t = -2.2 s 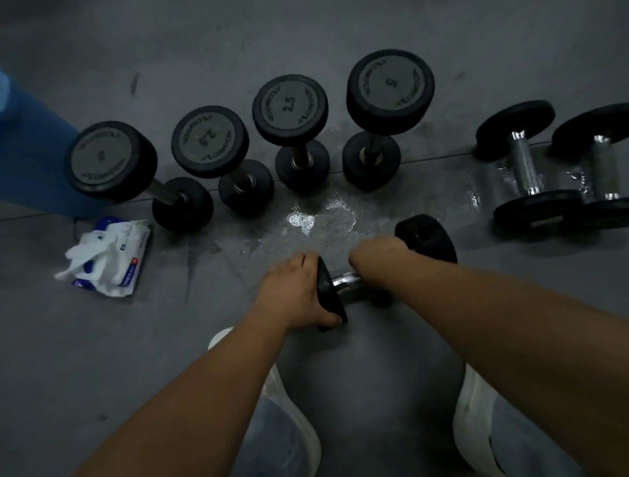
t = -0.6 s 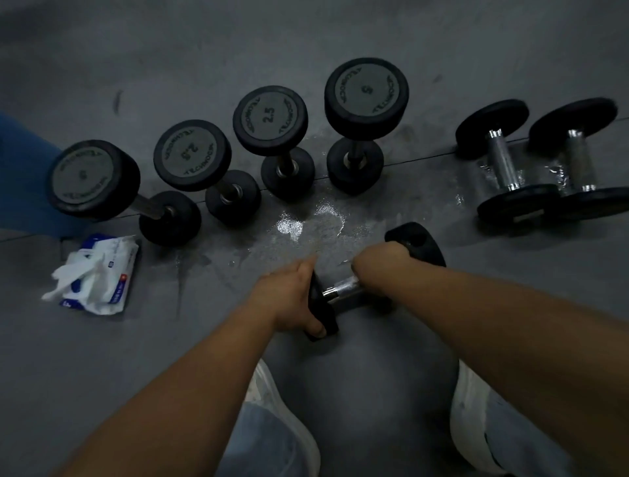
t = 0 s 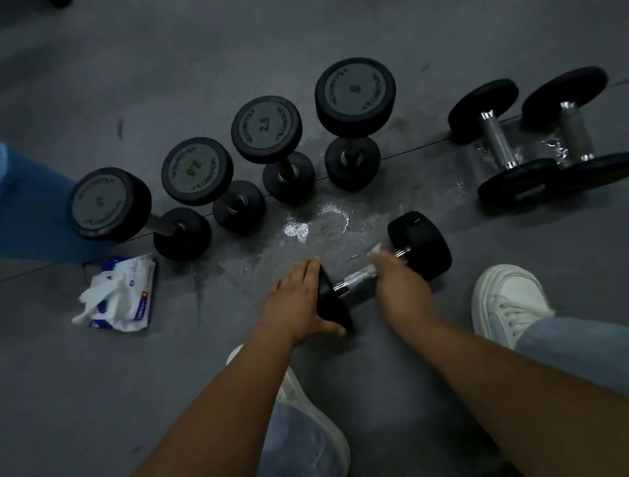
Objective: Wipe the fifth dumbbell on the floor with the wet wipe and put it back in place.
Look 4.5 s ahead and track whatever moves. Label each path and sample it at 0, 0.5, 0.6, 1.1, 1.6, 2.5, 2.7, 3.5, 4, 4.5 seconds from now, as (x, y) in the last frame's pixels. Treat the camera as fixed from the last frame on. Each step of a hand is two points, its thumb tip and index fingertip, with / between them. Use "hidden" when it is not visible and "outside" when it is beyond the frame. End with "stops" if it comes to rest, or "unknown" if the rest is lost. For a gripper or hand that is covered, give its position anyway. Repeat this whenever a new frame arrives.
black 7.5 dumbbell with thick heads: (371, 271) (367, 265) (367, 264) (365, 264) (373, 272) (369, 265) (367, 268) (374, 271) (379, 270) (384, 268)
crumpled white wet wipe: (375, 250) (360, 249) (343, 256) (345, 252) (345, 256) (345, 265) (365, 253) (413, 212) (372, 250) hidden
left hand: (343, 331)/(316, 254) (335, 316)/(309, 255) (336, 315)/(311, 254) (338, 315)/(307, 246) (343, 321)/(317, 268) (348, 329)/(313, 255) (354, 330)/(312, 262) (350, 317)/(332, 252) (346, 313)/(306, 243) (346, 283)/(302, 253)
right hand: (376, 270)/(364, 258) (368, 263)/(353, 248) (360, 274)/(340, 250) (350, 272)/(336, 259) (374, 265)/(364, 261) (359, 286)/(337, 261) (375, 279)/(354, 256) (418, 239)/(386, 213) (385, 276)/(353, 252) (365, 273)/(357, 269)

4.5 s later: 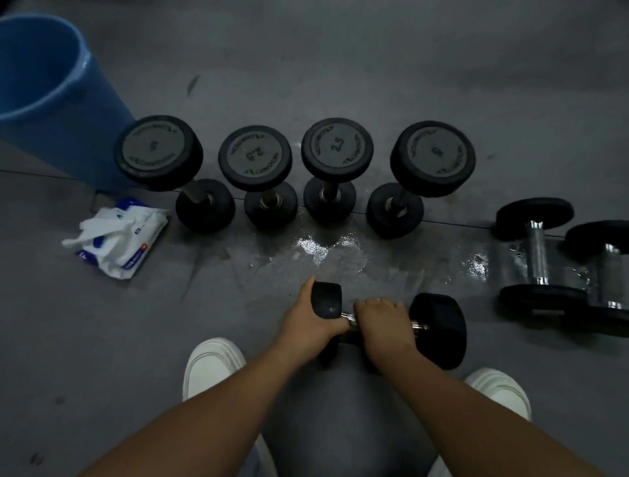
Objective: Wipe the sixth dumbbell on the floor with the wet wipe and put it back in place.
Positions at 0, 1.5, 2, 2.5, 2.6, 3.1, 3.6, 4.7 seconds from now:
black 7.5 dumbbell with thick heads: (383, 324) (417, 322) (421, 323) (479, 232) (500, 216) (524, 198) (509, 194) (509, 194)
small black dumbbell with thin heads: (537, 256) (537, 256) (537, 256) (537, 256) (537, 256) (537, 256) (548, 252) (393, 324)
crumpled white wet wipe: hidden (494, 335) (532, 339) (557, 232) (577, 213) (576, 221) (581, 241) (437, 339)
left hand: (348, 325)/(315, 276) (454, 387)/(505, 309) (458, 396)/(505, 300) (542, 273)/(574, 198) (557, 256)/(593, 181) (576, 225)/(607, 161) (588, 306)/(620, 271) (362, 340)/(370, 343)
right hand: (367, 322)/(360, 314) (512, 352)/(512, 341) (557, 331)/(530, 306) (578, 248)/(579, 229) (599, 226)/(597, 208) (598, 225)/(595, 216) (597, 245)/(595, 223) (449, 334)/(446, 328)

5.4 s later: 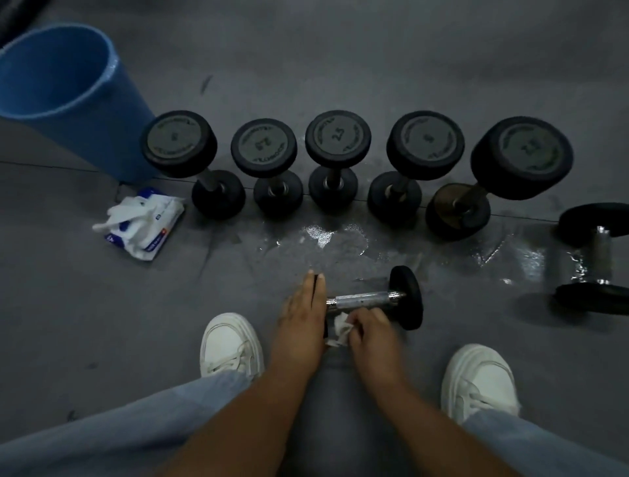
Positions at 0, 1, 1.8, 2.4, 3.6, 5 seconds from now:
small black dumbbell with thin heads: (362, 300) (363, 299) (364, 297) (363, 295) (363, 295) (361, 285)
crumpled white wet wipe: (340, 329) (331, 275) hidden hidden (334, 311) (334, 302)
left hand: (320, 332)/(318, 274) (330, 332)/(321, 269) (330, 328)/(321, 267) (330, 326)/(321, 265) (329, 321)/(321, 268) (325, 316)/(320, 252)
right hand: (354, 333)/(345, 327) (330, 333)/(327, 287) (328, 303)/(322, 290) (332, 299)/(325, 278) (325, 310)/(318, 304) (328, 309)/(326, 304)

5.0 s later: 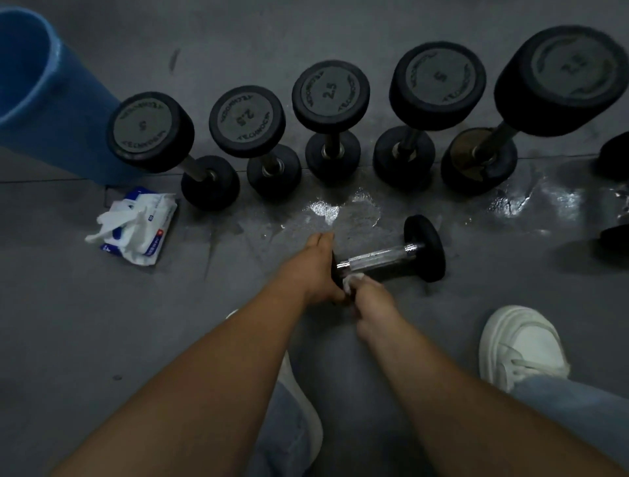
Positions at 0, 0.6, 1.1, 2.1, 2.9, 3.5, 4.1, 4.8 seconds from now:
crumpled white wet wipe: (352, 282) (350, 281) (352, 280) hidden (357, 280) (356, 277) (340, 253) (344, 257)
right hand: (346, 290)/(343, 287) (341, 278)/(334, 276) (347, 283)/(348, 273) (340, 275)/(335, 240) (343, 284)/(346, 276) (341, 280)/(345, 273) (345, 251)/(347, 259) (343, 276)/(340, 275)

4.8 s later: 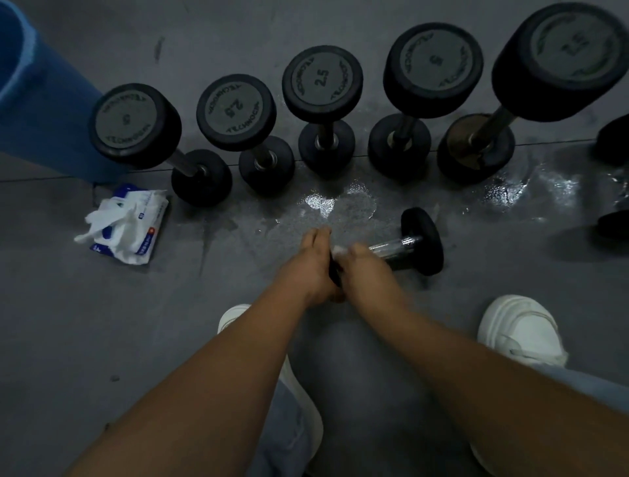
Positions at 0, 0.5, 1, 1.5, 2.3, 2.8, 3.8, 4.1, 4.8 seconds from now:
crumpled white wet wipe: (340, 252) (350, 274) (352, 270) (347, 273) (411, 257) (397, 244) hidden hidden (409, 266)
right hand: (340, 271)/(337, 270) (343, 280)/(341, 272) (340, 277)/(339, 268) (344, 272)/(345, 266) (397, 257)/(395, 246) (395, 299)/(405, 249) (390, 250)/(392, 241) (395, 245)/(392, 243) (403, 264)/(402, 248)

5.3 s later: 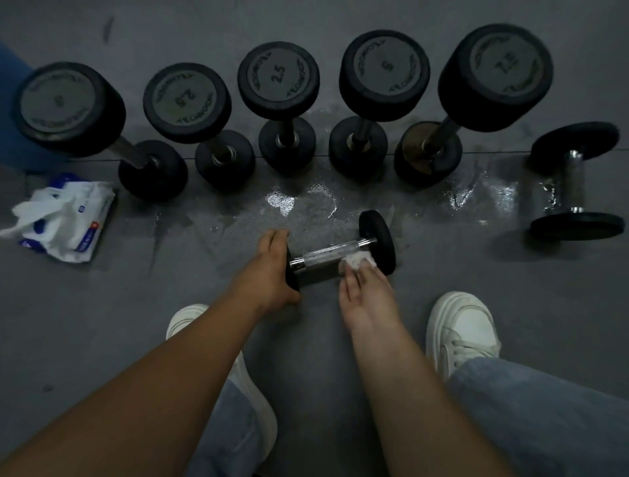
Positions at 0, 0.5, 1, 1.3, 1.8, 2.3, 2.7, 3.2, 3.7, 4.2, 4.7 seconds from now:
crumpled white wet wipe: (358, 261) (367, 236) (348, 247) (357, 273) (360, 260) (367, 241) (361, 257) (360, 241) (364, 245) (352, 267) (333, 246)
right hand: (353, 259)/(353, 250) (357, 254)/(357, 223) (353, 252)/(343, 240) (356, 276)/(360, 269) (358, 254)/(362, 255) (361, 241)/(359, 240) (359, 239)/(352, 246) (355, 224)/(346, 231) (357, 229)/(345, 236) (352, 265)/(356, 255) (342, 244)/(346, 230)

